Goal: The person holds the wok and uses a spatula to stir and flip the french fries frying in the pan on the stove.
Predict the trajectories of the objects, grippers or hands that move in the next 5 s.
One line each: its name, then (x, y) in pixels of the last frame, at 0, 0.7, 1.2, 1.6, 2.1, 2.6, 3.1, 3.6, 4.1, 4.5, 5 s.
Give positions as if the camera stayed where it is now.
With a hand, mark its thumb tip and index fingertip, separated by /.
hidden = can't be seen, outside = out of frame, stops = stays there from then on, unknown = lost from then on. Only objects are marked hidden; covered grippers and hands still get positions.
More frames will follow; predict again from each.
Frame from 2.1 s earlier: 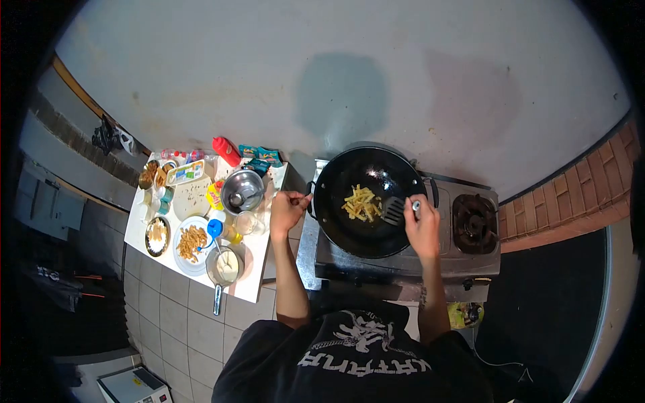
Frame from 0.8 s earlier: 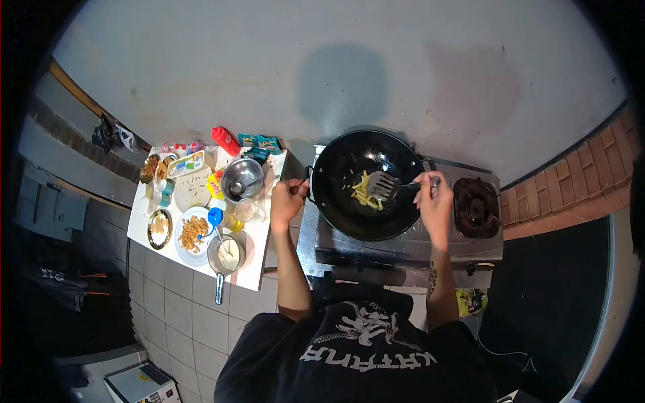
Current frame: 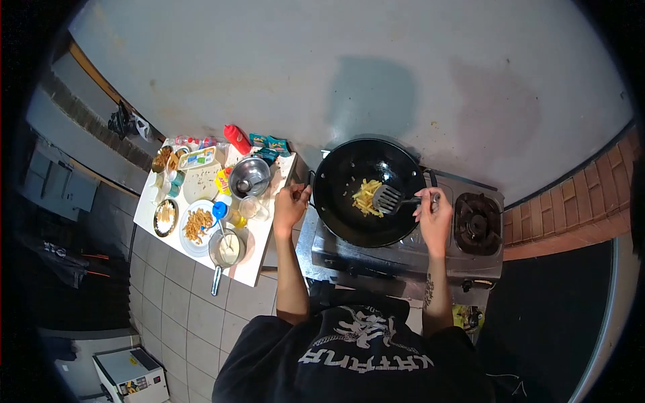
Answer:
slotted spatula: (401, 200) (401, 209) (389, 214) (393, 216) (395, 209) (404, 219) (416, 222) (407, 216) (395, 215) stops
left hand: (310, 189)/(304, 187) (310, 191)/(302, 186) (308, 188)/(303, 187) (306, 177)/(302, 184) (310, 178)/(303, 182) (319, 167)/(312, 171) (336, 168)/(330, 171) (320, 174)/(315, 175) (310, 181)/(304, 177) stops
right hand: (425, 191)/(421, 194) (426, 201)/(423, 203) (411, 208)/(409, 211) (410, 214)/(409, 215) (414, 209)/(412, 210) (419, 221)/(419, 219) (428, 222)/(428, 222) (421, 216)/(421, 216) (410, 214)/(410, 214) stops

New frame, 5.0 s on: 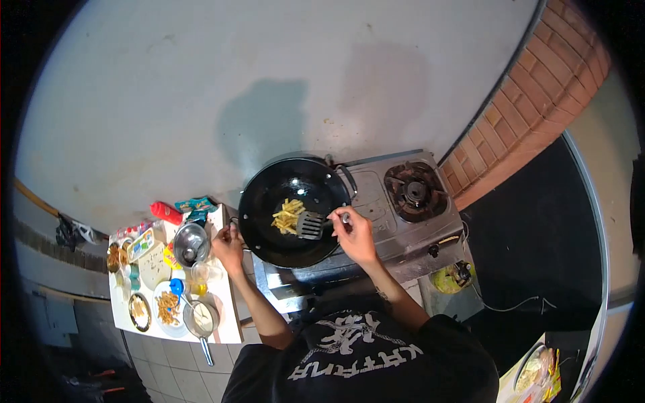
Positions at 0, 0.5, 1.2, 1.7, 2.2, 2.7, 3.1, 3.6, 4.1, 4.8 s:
slotted spatula: (324, 224) (327, 218) (328, 213) (325, 213) (296, 209) (303, 210) (311, 217) (328, 222) (330, 224) (338, 206)
left hand: (234, 225)/(229, 228) (230, 221)/(227, 228) (233, 226)/(229, 228) (234, 228)/(228, 227) (233, 230)/(228, 227) (232, 228)/(228, 226) (226, 226)/(221, 224) (238, 218)/(234, 213) (231, 221)/(225, 217) (228, 225)/(222, 225)
right hand: (334, 216)/(334, 216) (335, 211)/(337, 212) (341, 205)/(341, 205) (336, 205)/(336, 204) (313, 198)/(311, 199) (321, 203)/(320, 204) (332, 210)/(330, 209) (343, 218)/(343, 218) (344, 218)/(343, 217) (348, 201)/(348, 200)

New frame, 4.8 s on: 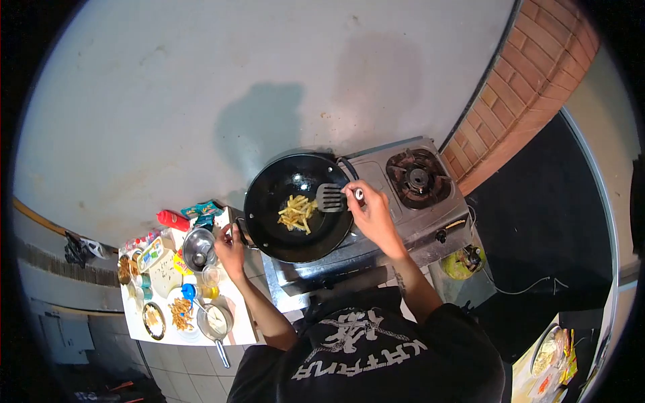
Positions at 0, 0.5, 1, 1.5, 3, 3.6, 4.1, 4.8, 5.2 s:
slotted spatula: (341, 196) (309, 206) (309, 213) (320, 206) (315, 215) (311, 219) (312, 212) stops
left hand: (234, 226)/(229, 226) (241, 228)/(239, 230) (240, 228)/(235, 230) (241, 227)/(238, 233) (240, 227)/(236, 231) (240, 227)/(234, 233) stops
right hand: (350, 191)/(350, 189) (312, 198)/(314, 197) (317, 210)/(318, 208) (326, 207)/(328, 203) (337, 199)/(336, 201) (330, 204)/(330, 207) (329, 199)/(330, 200) (330, 207)/(332, 205) (330, 202)/(332, 201)

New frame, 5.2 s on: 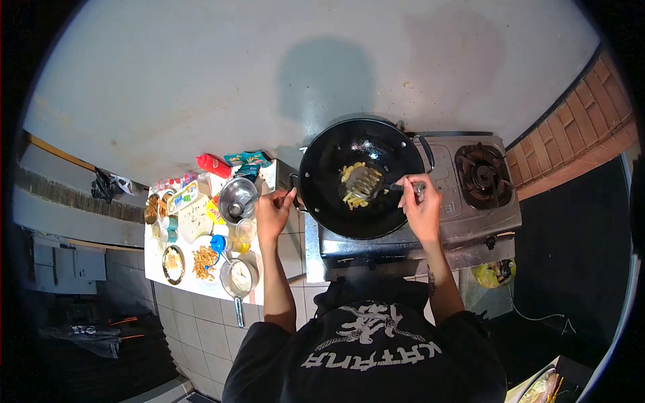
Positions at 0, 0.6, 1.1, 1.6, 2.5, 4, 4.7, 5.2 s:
slotted spatula: (380, 184) (370, 168) (356, 167) (351, 170) (354, 189) (379, 201) (402, 175) (365, 177)
bunch of pale yellow french fries: (358, 184) (360, 190) (351, 194) (347, 198) (343, 210) (351, 202) (353, 186) (332, 181)
left hand: (294, 192)/(287, 198) (294, 193)/(287, 198) (293, 192)/(287, 197) (295, 193)/(287, 196) (291, 208)/(285, 205) (290, 204)/(285, 200) (290, 193)/(288, 197) (291, 193)/(288, 197)
right hand: (405, 182)/(406, 182) (381, 164)/(385, 163) (360, 167)/(364, 164) (357, 170)/(361, 167) (365, 178)/(368, 180) (411, 194)/(408, 195) (410, 153)/(415, 156) (382, 157)/(382, 161)

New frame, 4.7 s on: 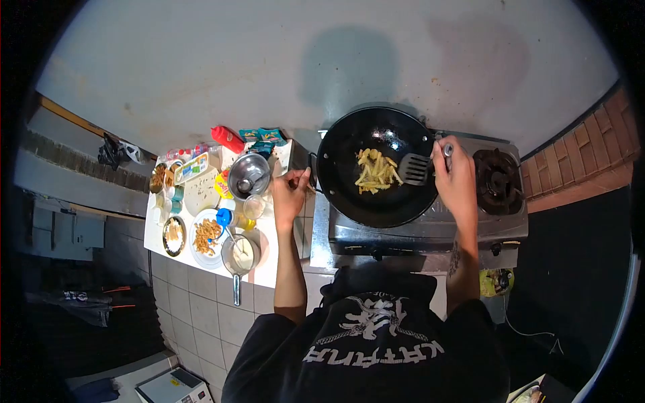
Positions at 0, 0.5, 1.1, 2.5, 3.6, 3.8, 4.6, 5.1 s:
slotted spatula: (426, 165) (388, 163) (391, 176) (399, 178) (404, 181) (423, 168) (390, 164) (396, 171)
bunch of pale yellow french fries: (376, 170) (356, 163) (377, 169) (379, 179) (381, 170) (383, 174) (379, 184) (378, 179)
right hand: (437, 145)/(441, 148) (407, 146)/(406, 150) (413, 164)/(412, 166) (411, 186)/(412, 180) (428, 165)/(425, 170) (441, 157)/(441, 158) (410, 157)/(409, 160) (417, 159)/(417, 163)

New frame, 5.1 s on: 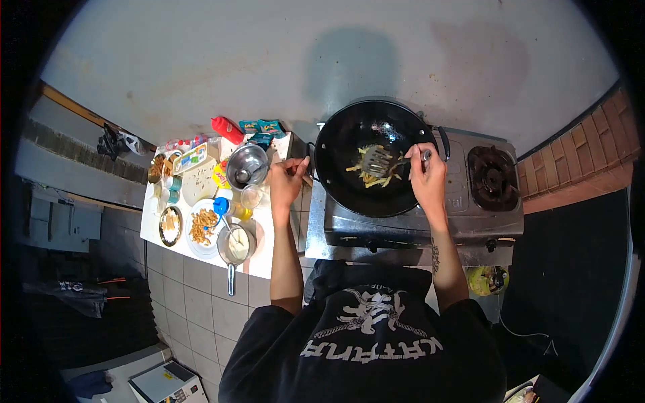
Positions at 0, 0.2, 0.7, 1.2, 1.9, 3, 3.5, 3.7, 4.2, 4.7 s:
slotted spatula: (392, 160) (387, 161) (382, 161) (388, 161) (408, 160) (414, 162) (388, 156) (389, 149) (394, 158) (418, 159)
bunch of pale yellow french fries: (374, 167) (374, 168) (375, 169) (377, 168) (373, 164) (374, 167) (347, 152) (356, 153) (368, 163) (374, 161)
right hand: (413, 150)/(412, 153) (403, 151)/(404, 153) (390, 152)/(393, 154) (396, 152)/(399, 153) (421, 151)/(423, 152) (418, 140)/(423, 143) (412, 138)/(409, 143) (405, 144)/(404, 145) (402, 156)/(404, 153) (420, 144)/(424, 143)

